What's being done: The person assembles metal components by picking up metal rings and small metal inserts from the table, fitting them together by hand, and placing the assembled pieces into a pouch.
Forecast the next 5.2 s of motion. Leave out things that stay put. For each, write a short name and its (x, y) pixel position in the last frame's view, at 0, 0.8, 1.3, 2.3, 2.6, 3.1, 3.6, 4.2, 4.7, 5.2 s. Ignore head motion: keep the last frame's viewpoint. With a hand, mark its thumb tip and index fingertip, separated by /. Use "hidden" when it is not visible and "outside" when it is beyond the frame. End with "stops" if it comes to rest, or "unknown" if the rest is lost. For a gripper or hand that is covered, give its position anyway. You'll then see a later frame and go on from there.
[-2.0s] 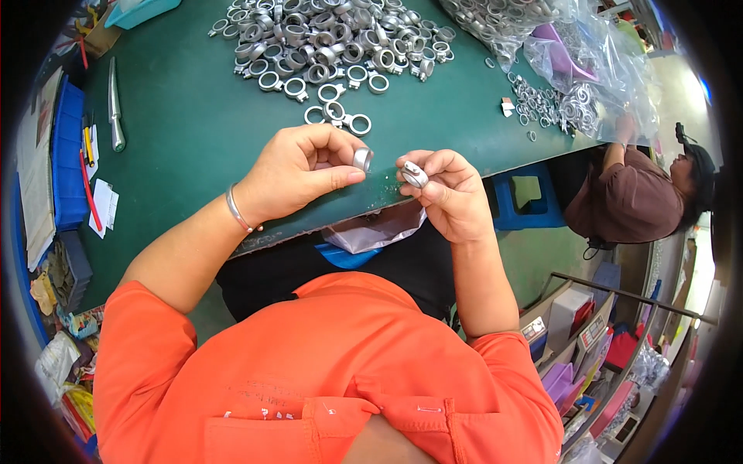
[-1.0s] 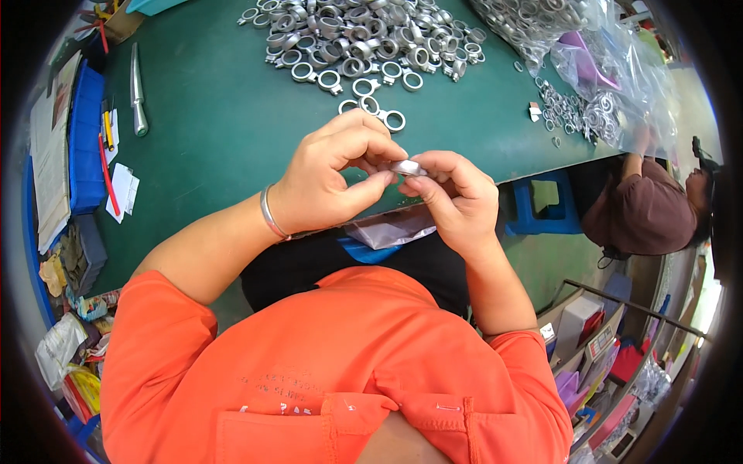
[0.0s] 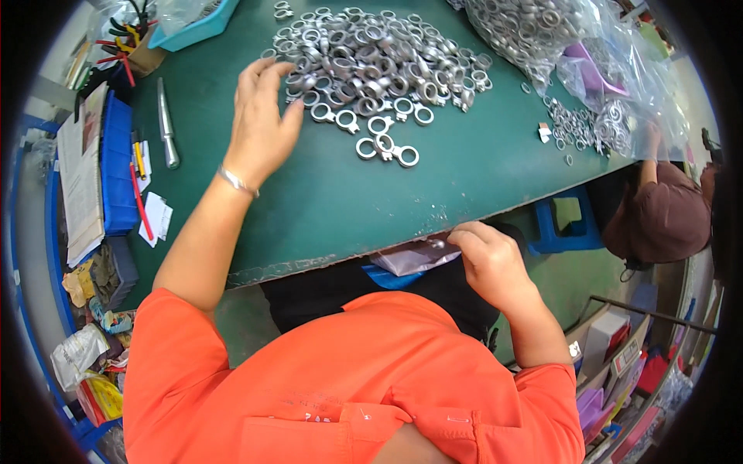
silver metal ring: (407, 155) (407, 155) (465, 201) (451, 201) (455, 215) (450, 225) hidden hidden hidden hidden
silver metal ring: (384, 143) (384, 143) (384, 143) (421, 199) (432, 204) (440, 217) hidden hidden hidden hidden
silver metal ring: hidden (437, 176) (437, 176) (437, 176) (437, 176) (437, 176) (437, 176) (437, 179) (453, 201) (446, 244)
silver metal ring: hidden (418, 166) (418, 166) (418, 166) (418, 166) (418, 166) (418, 166) (419, 184) (428, 188) (436, 235)
left hand: (293, 97)/(289, 65) (375, 159)/(381, 134) (376, 162)/(381, 146) (413, 214)/(411, 206) (415, 203)/(422, 199) (407, 188)/(412, 194) (402, 182)/(413, 173) (416, 191)/(414, 175) (418, 198)/(422, 182) (421, 237)/(418, 214)
right hand: (465, 250)/(457, 239) (466, 190)/(467, 174) (467, 209)/(471, 197) (455, 201)/(455, 188) (454, 208)/(449, 189) (446, 217)/(430, 209) (465, 251)/(455, 236) (436, 196)/(444, 182) (452, 195)/(445, 182) (449, 231)/(445, 217)

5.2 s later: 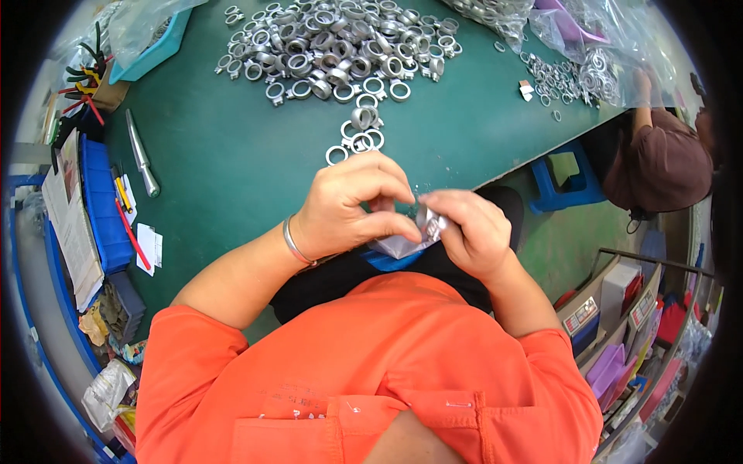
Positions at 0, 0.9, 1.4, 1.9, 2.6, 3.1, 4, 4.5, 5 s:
silver metal ring: (373, 139) (413, 150) (440, 173) (425, 192) hidden hidden hidden hidden hidden
silver metal ring: (361, 144) (377, 144) (404, 174) (409, 182) (395, 166) (420, 172) hidden hidden hidden
silver metal ring: (363, 117) (363, 117) (363, 117) (363, 117) (363, 117) (363, 117) (409, 132) (427, 177) (426, 201)
silver metal ring: hidden hidden hidden hidden hidden hidden (381, 161) (396, 158) (412, 178)
left hand: (409, 222)/(402, 199) (373, 159)/(372, 150) (406, 190)/(396, 164) (413, 205)/(394, 186) (406, 194)/(385, 181) (389, 170)/(383, 165) (384, 164)/(381, 150) (386, 170)/(381, 157) (388, 172)/(387, 170)
right hand: (439, 211)/(431, 198) (419, 164)/(430, 133) (445, 177)/(438, 155) (416, 187)/(408, 168) (448, 222)/(436, 218) (429, 172)/(419, 160) (406, 144)/(417, 134) (425, 166)/(412, 166) (419, 191)/(416, 183)

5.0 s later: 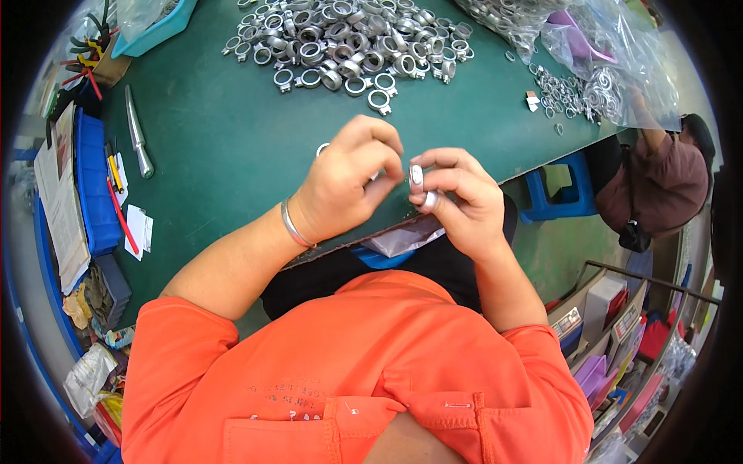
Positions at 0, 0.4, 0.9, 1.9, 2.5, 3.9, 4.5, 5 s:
silver metal ring: (378, 100) (378, 100) (399, 122) (412, 163) (426, 189) hidden hidden hidden
silver metal ring: hidden (363, 142) (376, 157) (381, 147) (412, 178) hidden hidden hidden
silver metal ring: (363, 189) (363, 189) (363, 189) (363, 189) hidden (408, 179) hidden hidden
silver metal ring: (325, 152) (325, 152) (325, 152) (325, 152) (325, 152) hidden (332, 155) (346, 150)
silver metal ring: (384, 82) (384, 82) (384, 82) (384, 82) (384, 82) (384, 82) (384, 82) (399, 114)
left hand: (392, 170)/(392, 167) (365, 137)/(347, 122) (380, 168)/(375, 147) (368, 142)/(380, 127) (391, 178)/(404, 185) (374, 164)/(381, 152) (340, 169)/(334, 141) (339, 156)/(337, 147)
right hand: (421, 191)/(419, 183) (455, 225)/(450, 222) (407, 138)/(409, 125) (432, 174)/(426, 132) (417, 176)/(396, 160) (403, 174)/(395, 156) (453, 239)/(440, 231) (399, 127)/(409, 114)

